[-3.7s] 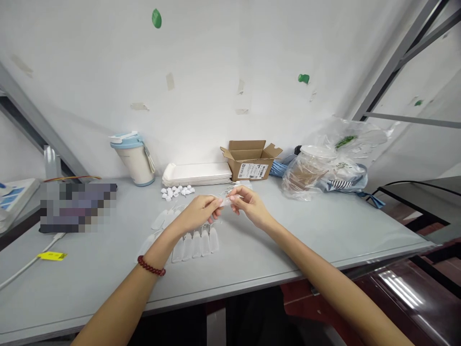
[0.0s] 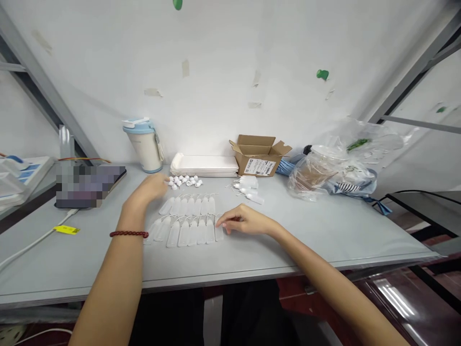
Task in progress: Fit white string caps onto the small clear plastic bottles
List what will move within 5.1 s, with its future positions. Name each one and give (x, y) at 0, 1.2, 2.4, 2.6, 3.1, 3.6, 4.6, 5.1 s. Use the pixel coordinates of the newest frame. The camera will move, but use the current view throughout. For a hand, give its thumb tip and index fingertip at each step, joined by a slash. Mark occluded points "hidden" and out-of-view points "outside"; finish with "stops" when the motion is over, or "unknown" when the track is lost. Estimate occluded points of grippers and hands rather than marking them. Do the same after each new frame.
small clear plastic bottle: (219, 231) (230, 200) (229, 195) stops
white string cap: hidden (179, 181) (221, 189) (223, 190) (224, 191) (226, 192) stops
left hand: (164, 187)/(172, 181) (184, 181)/(184, 184) (226, 191)/(223, 194) (227, 192)/(224, 194) (227, 188)/(219, 202) (230, 194)/(227, 203) (229, 192)/(223, 206) (230, 191)/(222, 205)
right hand: (226, 225)/(216, 229) (228, 207)/(225, 206) (232, 195)/(231, 201) (233, 193)/(233, 198) (235, 193)/(234, 197) (236, 192)/(235, 192) (233, 194)/(231, 196) (234, 191)/(232, 199)

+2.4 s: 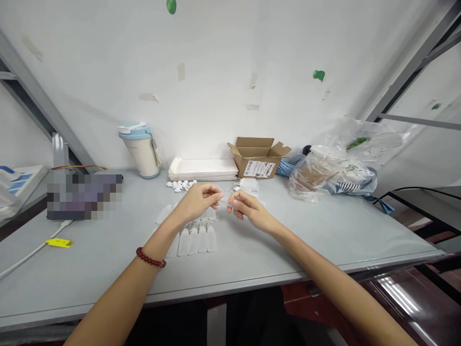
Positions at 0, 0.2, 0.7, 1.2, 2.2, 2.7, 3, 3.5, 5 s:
small clear plastic bottle: (230, 200) (229, 200) (229, 197) (231, 198) (231, 200) (232, 198) (233, 198) (234, 201) (247, 186)
white string cap: (220, 194) (223, 195) (224, 195) (226, 197) (225, 201) (226, 199) (227, 199) (228, 201) (242, 184)
left hand: (226, 195)/(223, 199) (227, 197)/(224, 199) (227, 193)/(219, 207) (230, 199)/(227, 208) (229, 197)/(223, 212) (230, 196)/(223, 210) (234, 198)/(225, 209) (232, 203)/(226, 205) (173, 192)/(178, 188)
right hand: (232, 200)/(231, 205) (233, 198)/(233, 203) (235, 198)/(234, 202) (236, 197)/(236, 196) (234, 199)/(231, 200) (234, 196)/(232, 203) (236, 194)/(237, 203) (237, 192)/(247, 205) (249, 190)/(245, 184)

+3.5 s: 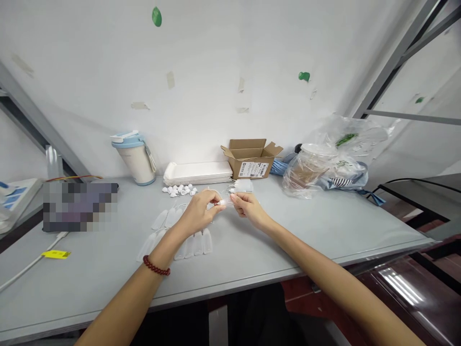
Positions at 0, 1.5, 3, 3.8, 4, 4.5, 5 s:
small clear plastic bottle: (228, 202) (242, 186) hidden hidden hidden hidden hidden
white string cap: (223, 203) (237, 185) hidden hidden hidden hidden hidden
small clear plastic bottle: (207, 241) (207, 241) (219, 205) (218, 202) (221, 203) stops
left hand: (227, 204)/(221, 207) (169, 197)/(175, 192) (169, 206)/(177, 200) (221, 195)/(219, 191) (225, 196)/(222, 193) (221, 191)/(217, 189) (222, 190)/(222, 187)
right hand: (230, 193)/(242, 205) (244, 190)/(240, 184) (220, 212)/(217, 212) (225, 214)/(218, 218) (226, 215)/(220, 218) (227, 201)/(226, 202) (229, 203)/(231, 201)

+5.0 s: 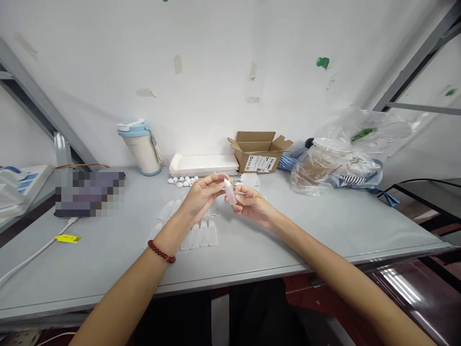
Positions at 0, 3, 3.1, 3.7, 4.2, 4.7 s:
right hand: (235, 197)/(238, 195) (239, 188)/(236, 191) stops

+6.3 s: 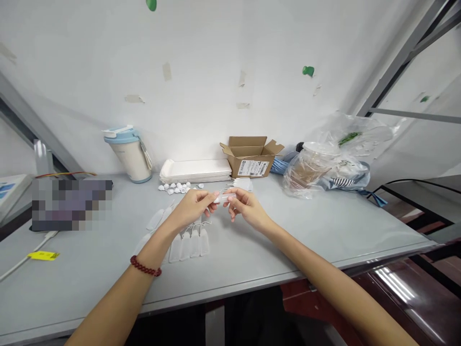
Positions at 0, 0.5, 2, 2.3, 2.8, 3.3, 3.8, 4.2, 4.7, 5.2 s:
small clear plastic bottle: (224, 198) (226, 198) (228, 199) (226, 197) (240, 183) (240, 183) hidden hidden hidden hidden
white string cap: (217, 199) (220, 198) (221, 200) (219, 198) (233, 181) (235, 183) hidden hidden hidden hidden
small clear plastic bottle: (205, 242) (205, 242) (205, 242) (205, 242) (205, 242) (205, 242) (205, 242) (209, 243) (218, 209) (218, 203)
white string cap: hidden hidden hidden hidden hidden hidden hidden (186, 192) (199, 191) (210, 193)
left hand: (222, 193)/(217, 209) (226, 198)/(218, 208) (225, 202)/(221, 205) (203, 197)/(203, 198) (161, 192)/(167, 187) unknown
right hand: (227, 197)/(223, 196) (230, 193)/(227, 196) (232, 190)/(239, 202) (230, 192)/(229, 197) (242, 184)/(238, 178) (246, 185)/(237, 180) (217, 218)/(210, 217) (209, 238)/(200, 245) (217, 217)/(213, 213) (221, 213)/(215, 212)

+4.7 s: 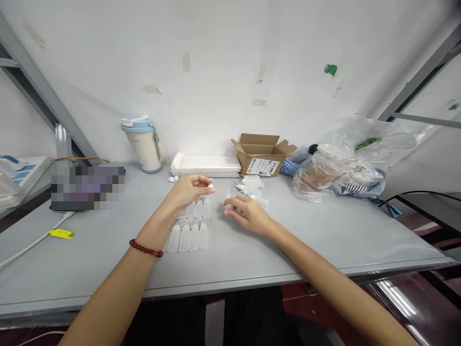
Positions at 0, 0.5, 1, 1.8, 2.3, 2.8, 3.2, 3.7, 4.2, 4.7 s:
small clear plastic bottle: (228, 205) (228, 199) (228, 203) (233, 197) stops
white string cap: (210, 185) (222, 188) (224, 190) (227, 189) stops
left hand: (218, 191)/(212, 186) (228, 189)/(221, 187) (229, 191)/(223, 184) (228, 186)/(231, 184) (229, 190)/(229, 180) (230, 188)/(224, 168) (230, 188)/(224, 173) (224, 180)/(224, 181) (217, 175)/(217, 183) (232, 190)/(227, 201)
right hand: (226, 212)/(223, 208) (231, 209)/(225, 207) (231, 205)/(236, 203) (235, 200)/(242, 198) (238, 197)/(243, 197) (238, 197)/(243, 197) (236, 196)/(242, 195) stops

